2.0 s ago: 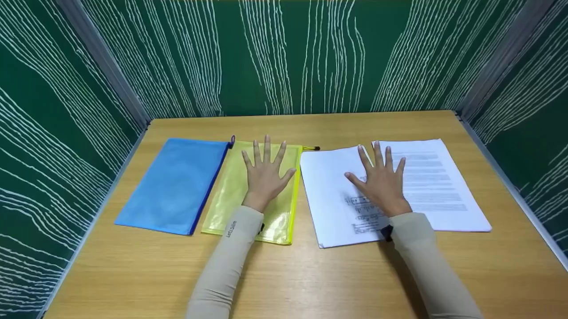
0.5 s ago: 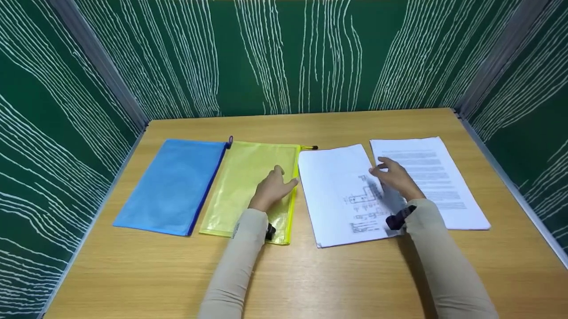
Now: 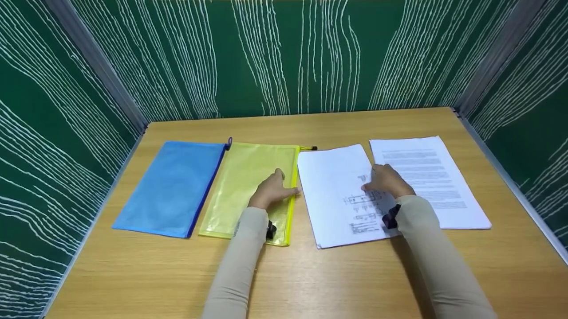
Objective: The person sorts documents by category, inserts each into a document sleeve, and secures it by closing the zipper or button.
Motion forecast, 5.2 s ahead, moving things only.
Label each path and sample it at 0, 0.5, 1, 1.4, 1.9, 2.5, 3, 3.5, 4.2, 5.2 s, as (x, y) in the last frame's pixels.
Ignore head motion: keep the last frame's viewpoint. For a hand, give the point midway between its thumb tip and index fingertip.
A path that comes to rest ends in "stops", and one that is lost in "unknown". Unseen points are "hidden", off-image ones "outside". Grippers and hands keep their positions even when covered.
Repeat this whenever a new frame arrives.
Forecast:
white papers with technical drawing: (343, 194) (342, 196) (343, 196) (343, 195) (344, 196) (343, 192) (345, 183) (336, 182) (331, 188) (328, 187)
left hand: (304, 182) (303, 185) (304, 179) (301, 178) (295, 175) stops
right hand: (378, 182) (377, 179) (377, 181) (379, 177) (385, 175) (388, 181) (391, 175) (383, 174) (377, 182) (374, 179)

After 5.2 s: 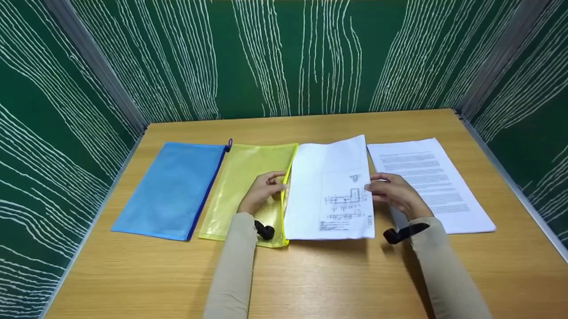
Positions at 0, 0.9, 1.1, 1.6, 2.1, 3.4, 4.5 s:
yellow zippered document sleeve: (251, 192) (252, 194) (254, 193) (257, 194) (262, 195) (271, 194) (279, 195)
white papers with technical drawing: (330, 190) (328, 191) (325, 191) (323, 191) (319, 190) (311, 189) (302, 192)
left hand: (298, 178) (301, 179) (304, 178) (306, 177) (310, 176) (315, 173) (321, 172)
right hand: (376, 182) (372, 184) (370, 184) (368, 184) (365, 183) (355, 183) (346, 184)

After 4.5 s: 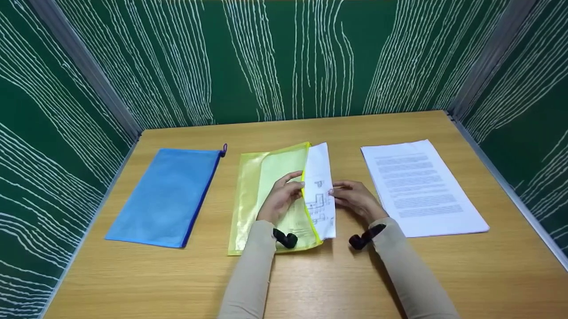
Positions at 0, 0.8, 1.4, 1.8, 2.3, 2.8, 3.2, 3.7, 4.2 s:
white papers with technical drawing: (297, 196) (290, 197) (286, 199) stops
left hand: (315, 176) (320, 177) (321, 177) (321, 177) (322, 178) (323, 180) (325, 181) (326, 183) (331, 185)
right hand: (340, 187) (335, 189) (330, 188) (328, 189) (325, 191) (326, 192) (326, 192) (330, 189) (340, 180)

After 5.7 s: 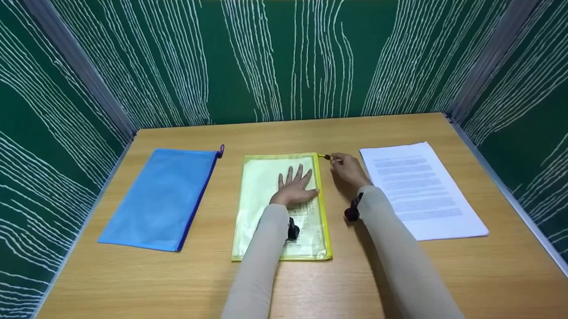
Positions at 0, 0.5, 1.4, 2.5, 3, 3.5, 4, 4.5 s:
right hand: (343, 156) (335, 155) (343, 166) (342, 165) (341, 167) (341, 169) (341, 172) (342, 174)

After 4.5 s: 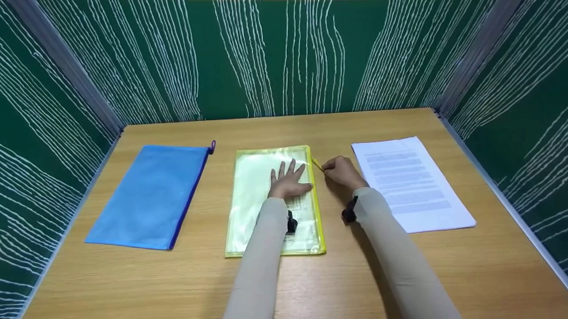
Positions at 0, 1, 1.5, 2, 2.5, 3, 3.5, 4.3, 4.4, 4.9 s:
yellow zippered document sleeve: (274, 199) (274, 198) (274, 197) (273, 196) (272, 195) (272, 194) (271, 194) (269, 193) stops
right hand: (334, 169) (337, 171) (339, 175) (340, 177) (338, 178) (338, 181) (339, 183) (341, 189) (343, 191) (346, 196)

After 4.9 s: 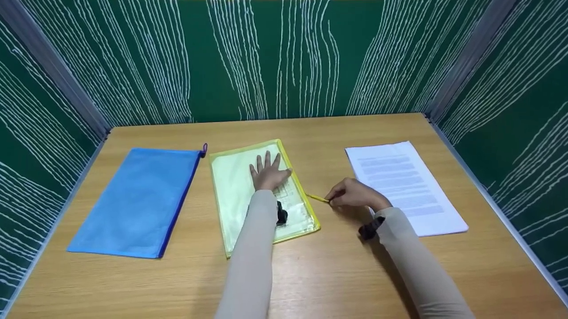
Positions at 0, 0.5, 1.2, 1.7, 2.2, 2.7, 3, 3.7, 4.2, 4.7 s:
right hand: (340, 201) (344, 208) (348, 215) (351, 221) (356, 228) (356, 231) (355, 229) (353, 221) (343, 205) (337, 185)

